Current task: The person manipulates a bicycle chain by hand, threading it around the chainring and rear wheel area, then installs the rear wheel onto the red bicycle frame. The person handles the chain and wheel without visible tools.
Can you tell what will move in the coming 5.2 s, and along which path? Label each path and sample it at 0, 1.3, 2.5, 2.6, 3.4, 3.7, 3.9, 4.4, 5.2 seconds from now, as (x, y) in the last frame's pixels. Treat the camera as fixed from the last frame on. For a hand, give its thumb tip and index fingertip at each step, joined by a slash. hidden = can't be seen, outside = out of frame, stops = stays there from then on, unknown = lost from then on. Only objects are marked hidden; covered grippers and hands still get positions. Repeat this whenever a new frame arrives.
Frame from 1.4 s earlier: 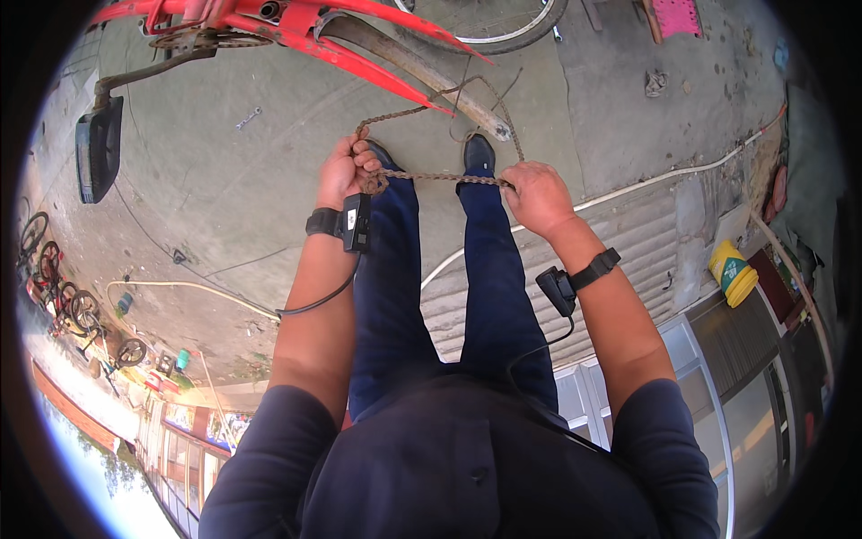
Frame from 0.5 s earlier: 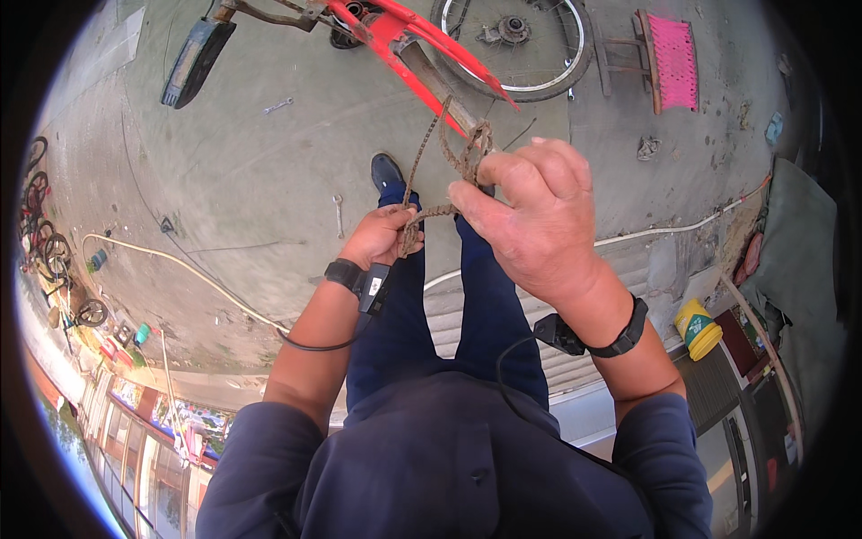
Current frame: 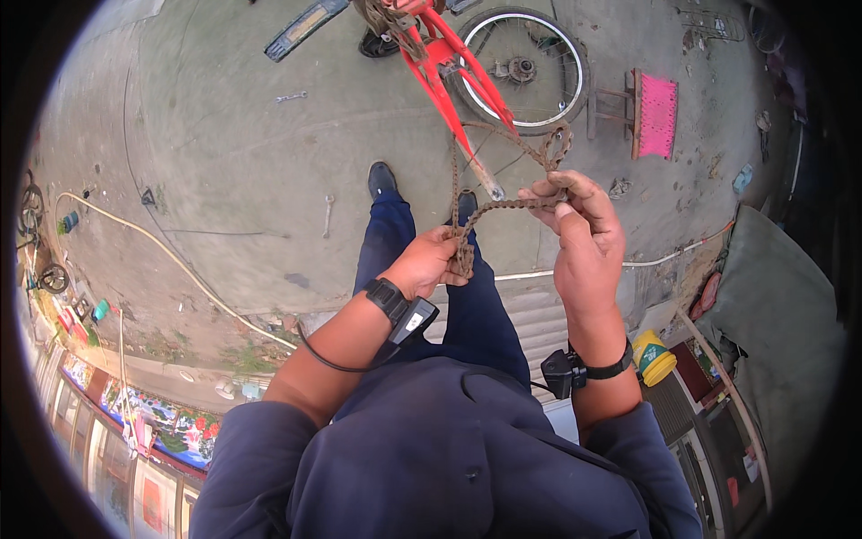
rusty bicycle chain: (498, 203) (524, 254) (522, 244) (514, 238) (468, 217) (470, 230) (474, 241) (470, 239) (468, 255)
left hand: (461, 236)/(466, 241) (484, 235)/(493, 229) (464, 247)/(468, 228) (458, 256)/(465, 236) (419, 240)/(424, 219) (425, 262)/(435, 235) (433, 277)/(445, 245) (450, 306)/(461, 268) (454, 329)/(476, 289)
right hand: (554, 206)/(552, 173) (570, 232)/(563, 207) (583, 188)/(581, 167) (576, 169)/(575, 149) (515, 155)/(517, 131) (516, 150)/(517, 128) (514, 151)/(517, 129) (493, 118)/(495, 103) (457, 183)/(457, 158)

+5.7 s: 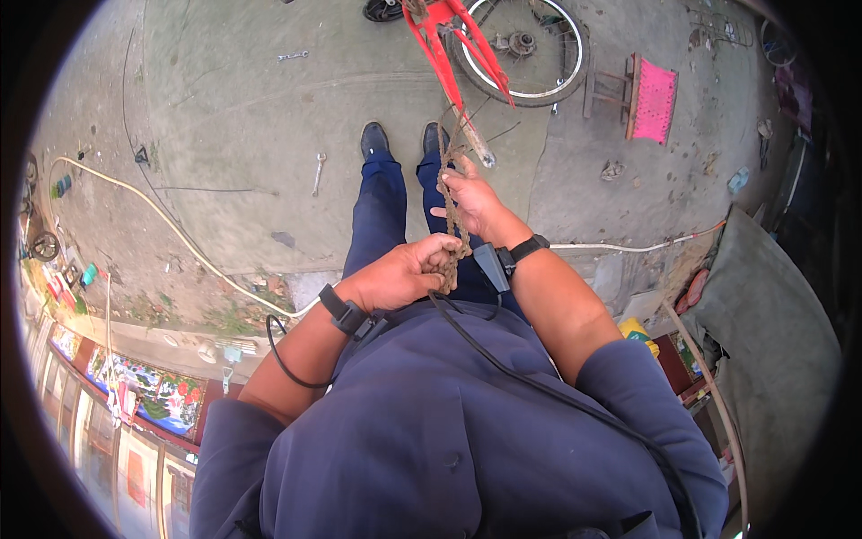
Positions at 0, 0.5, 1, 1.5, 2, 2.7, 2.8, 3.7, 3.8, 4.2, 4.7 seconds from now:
rusty bicycle chain: (453, 216) (455, 215) (451, 227) (433, 221) (437, 206) (424, 110) (420, 111) (413, 135) (410, 144) (431, 183) (480, 223)
left hand: (442, 285)/(467, 251) (435, 282)/(458, 253) (444, 275)/(454, 252) (421, 223)/(412, 195) (404, 206)/(434, 202) (342, 157)/(342, 143) (333, 142)/(330, 133) (347, 81)/(352, 64) (352, 84)/(359, 65) (420, 173)/(427, 139) (469, 246)/(468, 203)
right hand: (443, 176)/(452, 159) (454, 190)/(452, 195) (462, 215)/(460, 216) (449, 214)/(451, 206) (462, 178)/(454, 170) (507, 111)/(513, 104) (510, 114)/(517, 106) (453, 207)/(448, 191) (447, 211)/(440, 194) (447, 147)/(427, 146) (499, 170)/(487, 168)

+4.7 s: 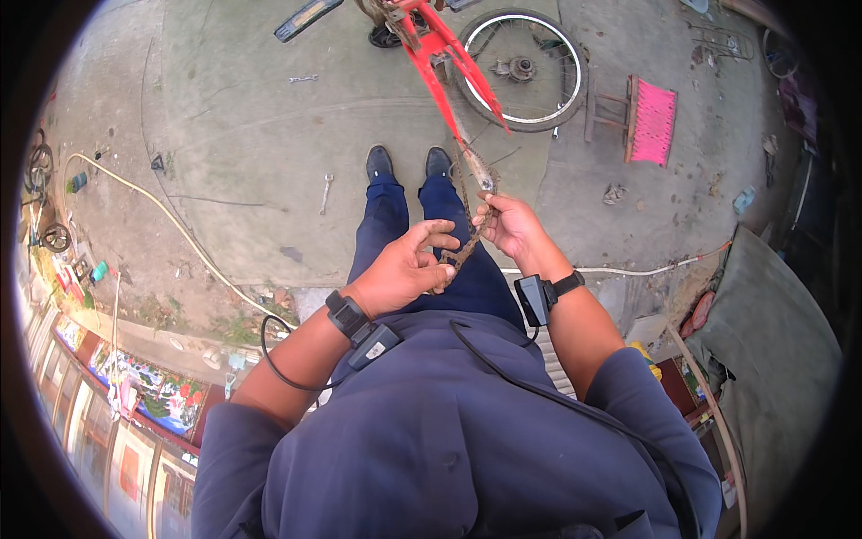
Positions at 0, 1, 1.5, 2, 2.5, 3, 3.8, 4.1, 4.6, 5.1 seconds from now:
rusty bicycle chain: (466, 247) (457, 214) (444, 205) (411, 187) (418, 172) (437, 210) (426, 238) (424, 242) (441, 216) (489, 146)
left hand: (449, 268)/(451, 227) (419, 230)/(419, 210) (407, 239)/(411, 202) (378, 204)/(394, 184) (392, 202)/(400, 170) (426, 219)/(401, 180) (413, 201)/(424, 181) (420, 177)/(433, 171) (463, 141)/(474, 146) (500, 82)/(504, 104)
right hand: (489, 195)/(478, 194) (517, 179)/(508, 182) (492, 194)/(483, 194) (428, 192)/(438, 190) (427, 187)/(419, 173) (471, 206)/(467, 190) (475, 269)/(464, 246) (466, 269)/(455, 247) (459, 256)/(460, 234) (465, 201)/(480, 186)

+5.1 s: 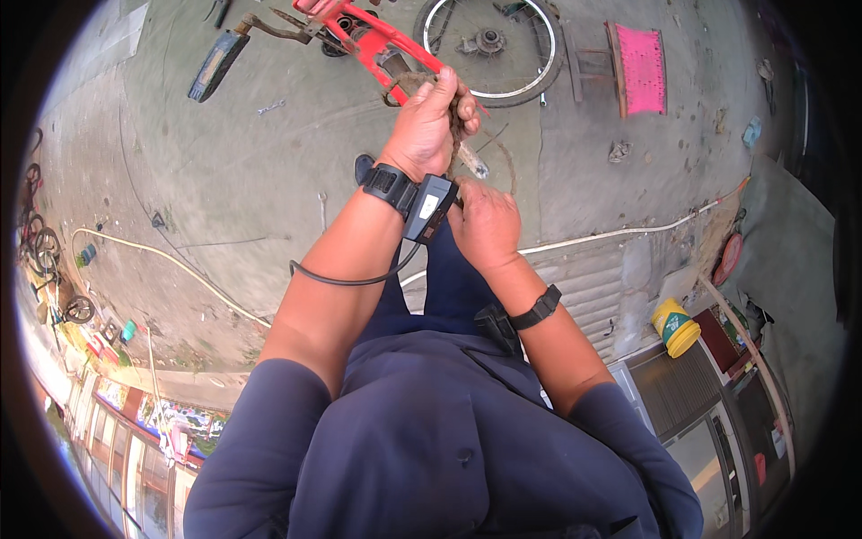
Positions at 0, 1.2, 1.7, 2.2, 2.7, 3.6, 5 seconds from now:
rusty bicycle chain: (455, 140) (394, 193) (395, 222) (353, 167) (311, 117) (307, 106) (291, 104)
left hand: (445, 67)/(458, 90) (322, 177)/(349, 184) (320, 192)/(348, 199) (252, 162)/(274, 157) (210, 127)/(228, 118) (198, 89)/(215, 90) (188, 97)/(199, 95)
right hand: (446, 203)/(459, 185) (427, 192)/(436, 183) (420, 173)/(424, 178) (428, 162)/(438, 160) (390, 119)/(394, 118) (360, 113)/(375, 108) (355, 117)/(360, 105)

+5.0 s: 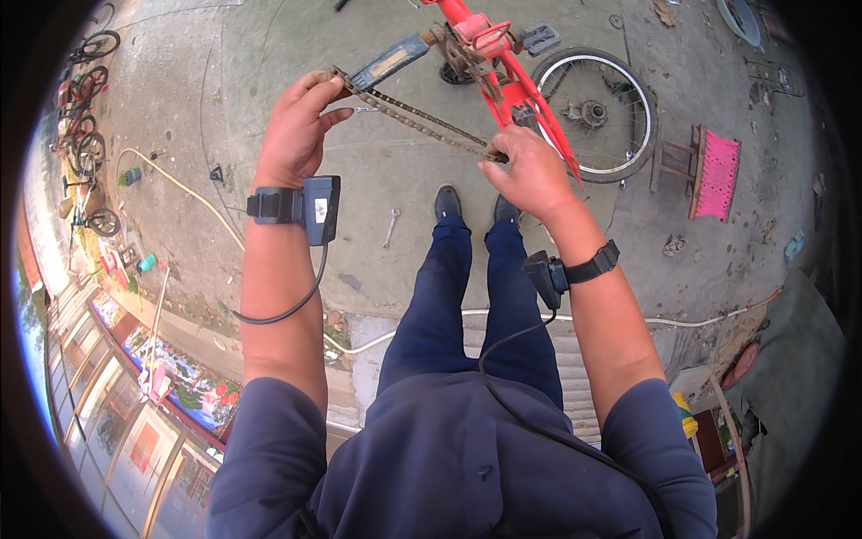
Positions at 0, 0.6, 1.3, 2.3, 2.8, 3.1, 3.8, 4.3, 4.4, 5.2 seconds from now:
rusty bicycle chain: (420, 124) (409, 79) (468, 79) (485, 81) (491, 94) (491, 89) (540, 120) (536, 140) stops
black bicycle pedal: (389, 62) (393, 63) (399, 65) (388, 42) hidden hidden hidden hidden hidden hidden
left hand: (335, 78)/(344, 80) (347, 62)/(352, 65) (339, 55)/(394, 44) (430, 190)/(442, 194) (470, 213)/(480, 215) (472, 164)/(483, 163) (506, 144)/(514, 137) (528, 162)/(537, 145) (530, 163)/(538, 148) (520, 136)/(515, 127)
right hand: (489, 165)/(496, 155) (430, 106)/(445, 100) (455, 36)/(466, 44) (531, 178)/(543, 162) (506, 137)/(518, 116) (503, 115)/(513, 106) (564, 176)/(573, 174) (548, 195)/(560, 178) (543, 198)/(557, 175) (550, 191)/(552, 174)

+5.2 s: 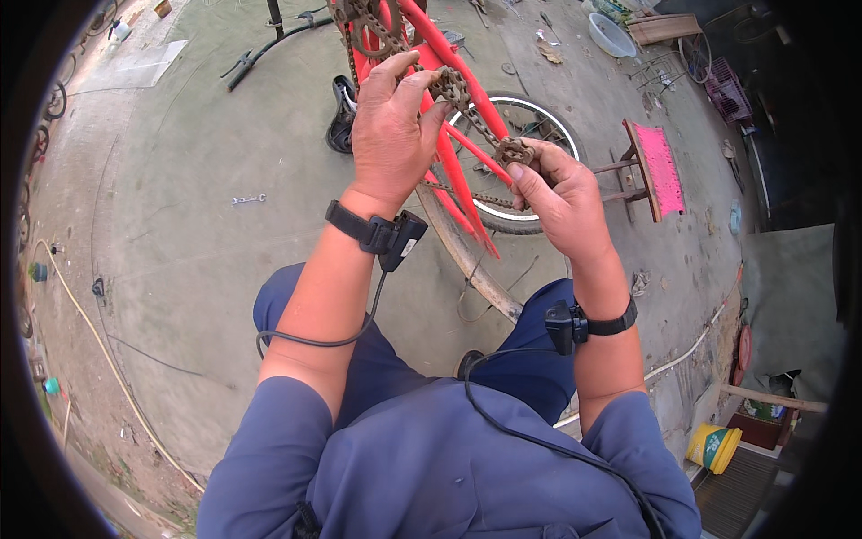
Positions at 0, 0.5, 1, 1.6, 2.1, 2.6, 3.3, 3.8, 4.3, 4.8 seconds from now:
rusty bicycle chain: (474, 117) (480, 120) (469, 116) (455, 94) (469, 81) (487, 84) (547, 115) (550, 150) (525, 174) (524, 200)
left hand: (441, 103)/(434, 73) (445, 94)/(435, 68) (447, 89)/(435, 69) (440, 90)/(432, 78) (464, 101)/(463, 87) (481, 110)/(474, 100) (486, 123)/(488, 109) (487, 130)/(492, 110) (480, 139)/(456, 109) (517, 185)/(511, 170)
right hand: (513, 166)/(506, 148) (518, 166)/(504, 145) (490, 130)/(461, 155) (460, 98)/(453, 99) (461, 73)/(457, 76) (491, 28)/(489, 25) (614, 97)/(618, 81) (613, 177)/(622, 157) (593, 224)/(594, 191) (568, 245)/(563, 210)

